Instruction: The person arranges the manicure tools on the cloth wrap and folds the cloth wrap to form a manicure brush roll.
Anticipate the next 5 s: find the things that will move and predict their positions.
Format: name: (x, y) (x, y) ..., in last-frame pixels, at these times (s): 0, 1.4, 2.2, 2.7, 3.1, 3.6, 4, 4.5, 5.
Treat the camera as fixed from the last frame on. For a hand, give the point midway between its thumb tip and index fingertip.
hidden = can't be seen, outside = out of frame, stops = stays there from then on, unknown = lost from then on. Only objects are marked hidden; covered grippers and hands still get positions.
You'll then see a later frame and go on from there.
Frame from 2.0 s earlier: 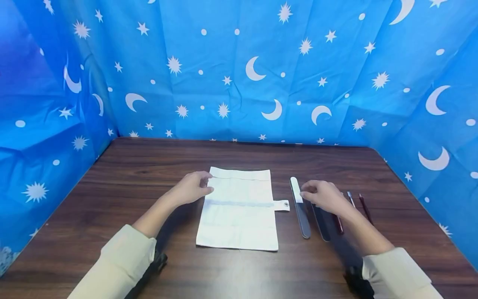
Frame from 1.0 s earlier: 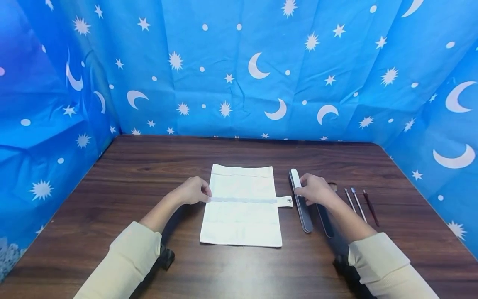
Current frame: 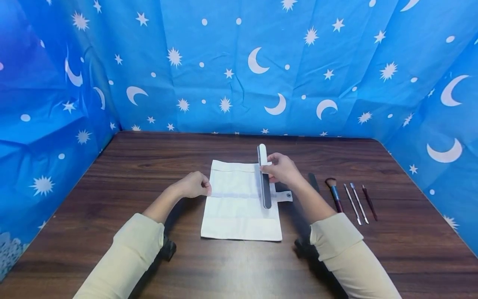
white and grey nail buffer: (265, 176) (224, 166) (215, 188) (215, 189) (215, 191) (215, 194) (214, 195) (217, 198) (217, 198)
right hand: (266, 164) (229, 158) (220, 181) (221, 177) (221, 178) (221, 181) (222, 182) (228, 179) (294, 171)

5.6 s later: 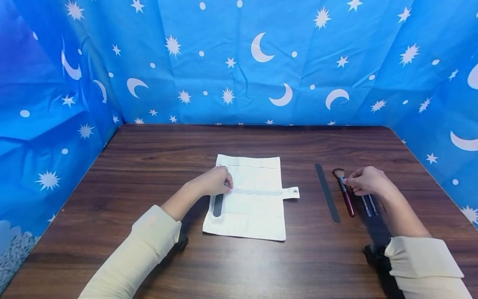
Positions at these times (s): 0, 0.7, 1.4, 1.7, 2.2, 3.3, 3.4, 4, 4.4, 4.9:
red-handled dusting brush: (345, 192) (347, 190) (306, 170) (273, 166) (245, 165) (234, 187) (233, 188) (233, 189) (234, 193) (234, 194)
right hand: (349, 182) (346, 183) (311, 161) (280, 157) (252, 156) (240, 179) (242, 178) (241, 176) (239, 181) (240, 182)

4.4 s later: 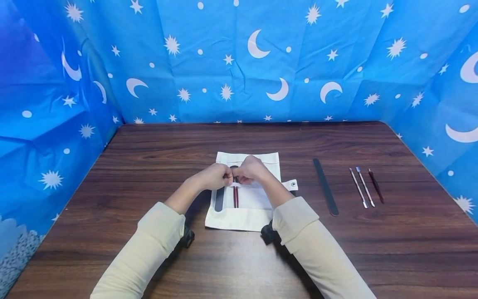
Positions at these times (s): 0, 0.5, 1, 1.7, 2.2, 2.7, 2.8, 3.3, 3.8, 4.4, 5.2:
black nail file: (325, 186) (325, 186) (325, 186) (326, 187) (325, 186) (325, 187) (325, 187) (321, 183) (302, 159) (273, 149) (256, 159)
left hand: (233, 182) (233, 183) (235, 185) (242, 186) stops
right hand: (240, 175) (241, 176) (266, 157) (327, 168) (326, 178) (325, 178) (324, 179) (321, 172) (310, 151) (285, 140) (265, 149)

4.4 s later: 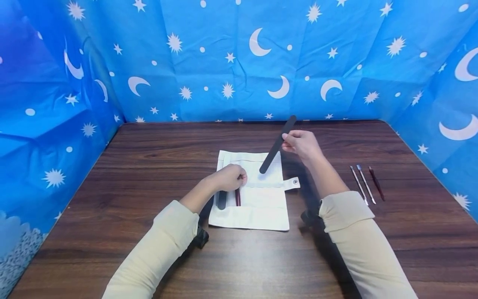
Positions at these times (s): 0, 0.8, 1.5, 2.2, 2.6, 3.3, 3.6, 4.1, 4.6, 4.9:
black nail file: (278, 145) (260, 155) (252, 172) (251, 181) (252, 181) (252, 190) stops
silver cuticle pusher: (359, 185) (359, 185) (359, 185) (359, 185) (359, 185) (359, 185) (360, 185) (360, 185) (361, 184) (351, 176)
left hand: (246, 183) (246, 182) (246, 182) (246, 182) (246, 181) (250, 182) (261, 185) stops
right hand: (286, 138) (267, 147) (259, 162) (255, 174) (256, 174) (280, 159) (315, 153) unknown

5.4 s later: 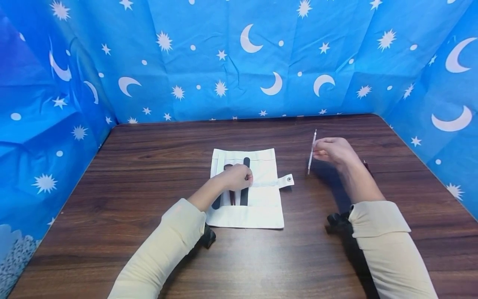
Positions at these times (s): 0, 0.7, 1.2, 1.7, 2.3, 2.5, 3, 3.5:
silver cuticle pusher: (311, 152) (263, 154) (257, 163) (256, 173) (257, 176) (257, 179) (258, 188) (256, 188)
right hand: (317, 146) (269, 147) (263, 156) (260, 167) (258, 168) (259, 170) (260, 179) (260, 178)

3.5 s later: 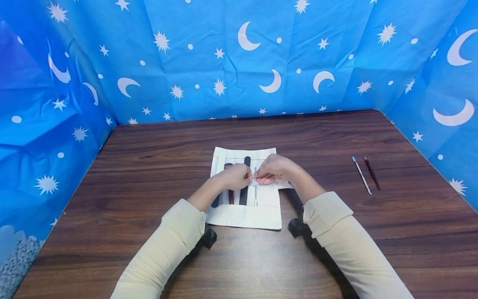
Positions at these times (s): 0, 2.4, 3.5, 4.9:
silver cuticle pusher: (361, 175) (355, 165) (274, 151) (264, 175)
left hand: (253, 181) (263, 184) stops
right hand: (259, 177) (356, 156) (279, 144) (269, 168)

